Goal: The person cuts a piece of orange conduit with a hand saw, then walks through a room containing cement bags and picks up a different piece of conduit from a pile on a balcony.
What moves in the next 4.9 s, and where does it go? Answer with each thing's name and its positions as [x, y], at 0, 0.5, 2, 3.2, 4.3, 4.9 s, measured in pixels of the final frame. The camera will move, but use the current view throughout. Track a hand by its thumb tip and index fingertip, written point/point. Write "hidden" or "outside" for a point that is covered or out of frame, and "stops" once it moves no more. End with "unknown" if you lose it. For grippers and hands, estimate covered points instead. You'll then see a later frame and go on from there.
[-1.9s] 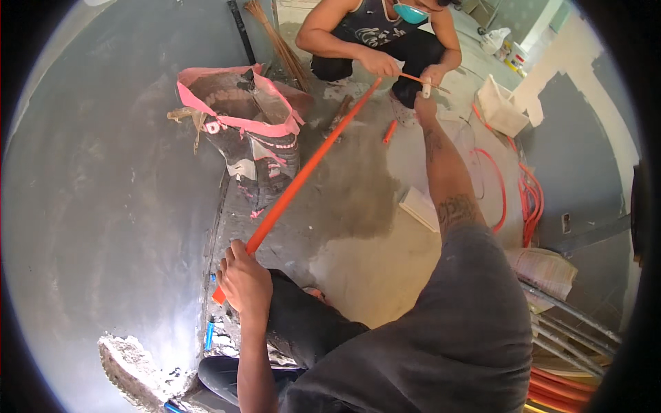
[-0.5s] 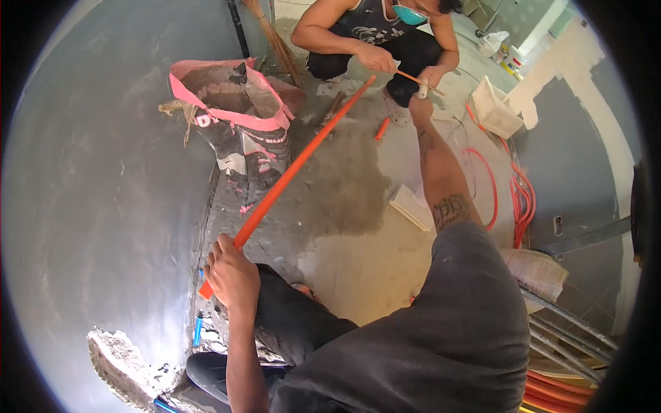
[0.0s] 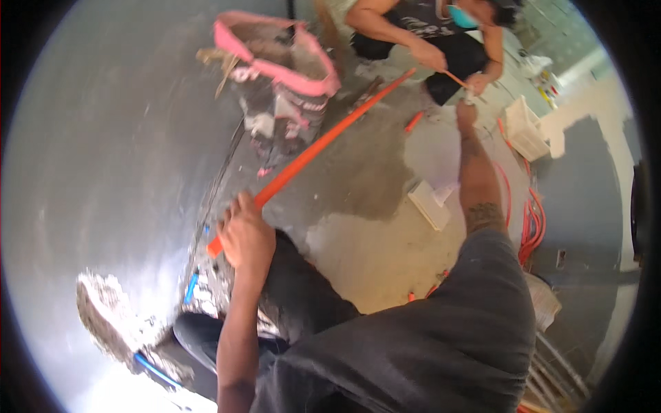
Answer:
small white pipe fitting: [469, 97] [463, 89] [470, 84] [465, 88] [458, 83] [459, 86]
right hand: [459, 98]/[464, 102] [454, 90]/[457, 99] [458, 84]/[463, 93] [450, 82]/[457, 91] [445, 84]/[454, 89] [451, 90]/[458, 95]

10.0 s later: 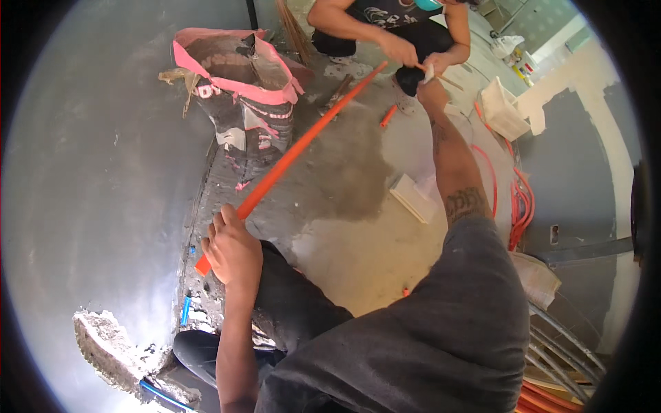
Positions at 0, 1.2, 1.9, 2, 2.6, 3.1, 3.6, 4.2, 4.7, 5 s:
small white pipe fitting: [429, 73] [436, 79] [432, 77] [434, 73] [436, 76] [437, 76] [441, 82] stops
right hand: [423, 87]/[434, 87] [424, 85]/[434, 85] [422, 82]/[433, 83] [424, 81]/[434, 83] [427, 86]/[437, 88] [430, 86]/[440, 88] [429, 86]/[440, 87] [435, 83]/[443, 88] stops

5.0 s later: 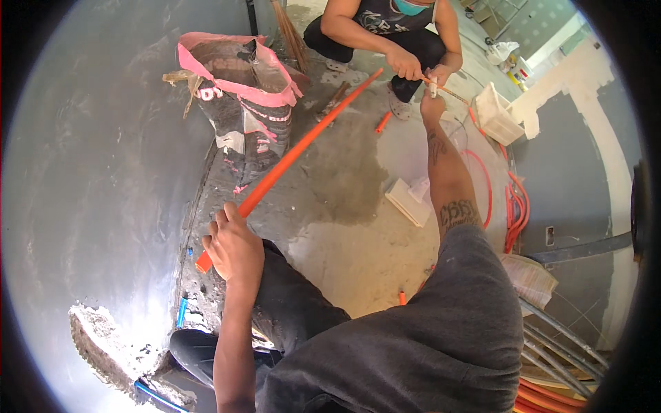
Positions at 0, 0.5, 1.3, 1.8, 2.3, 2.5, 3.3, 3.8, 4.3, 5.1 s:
small white pipe fitting: [433, 88] [433, 81] [432, 79] [432, 77] [435, 77] [430, 81] [440, 80] [440, 83] [446, 76] [432, 82]
right hand: [426, 86]/[426, 95] [424, 80]/[427, 91] [422, 79]/[426, 87] [425, 72]/[425, 80] [430, 76]/[430, 84] [425, 79]/[423, 89] [434, 77]/[435, 88] [438, 83]/[434, 94] [443, 73]/[443, 86] [429, 79]/[425, 88]

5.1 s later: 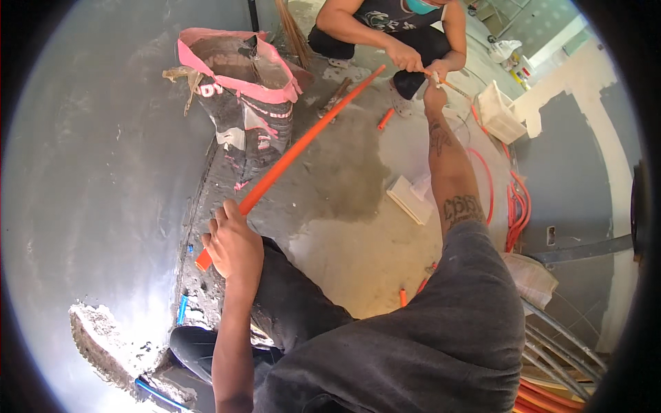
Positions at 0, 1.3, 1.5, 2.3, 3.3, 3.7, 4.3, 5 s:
small white pipe fitting: [436, 80] [439, 77] [442, 82] [449, 80] [444, 82] [440, 84] [437, 82] [428, 88]
right hand: [433, 77]/[430, 86] [431, 69]/[435, 83] [439, 79]/[437, 93] [445, 71]/[446, 83] [439, 79]/[436, 89] [434, 83]/[436, 93] [429, 81]/[433, 91] [419, 91]/[432, 94]

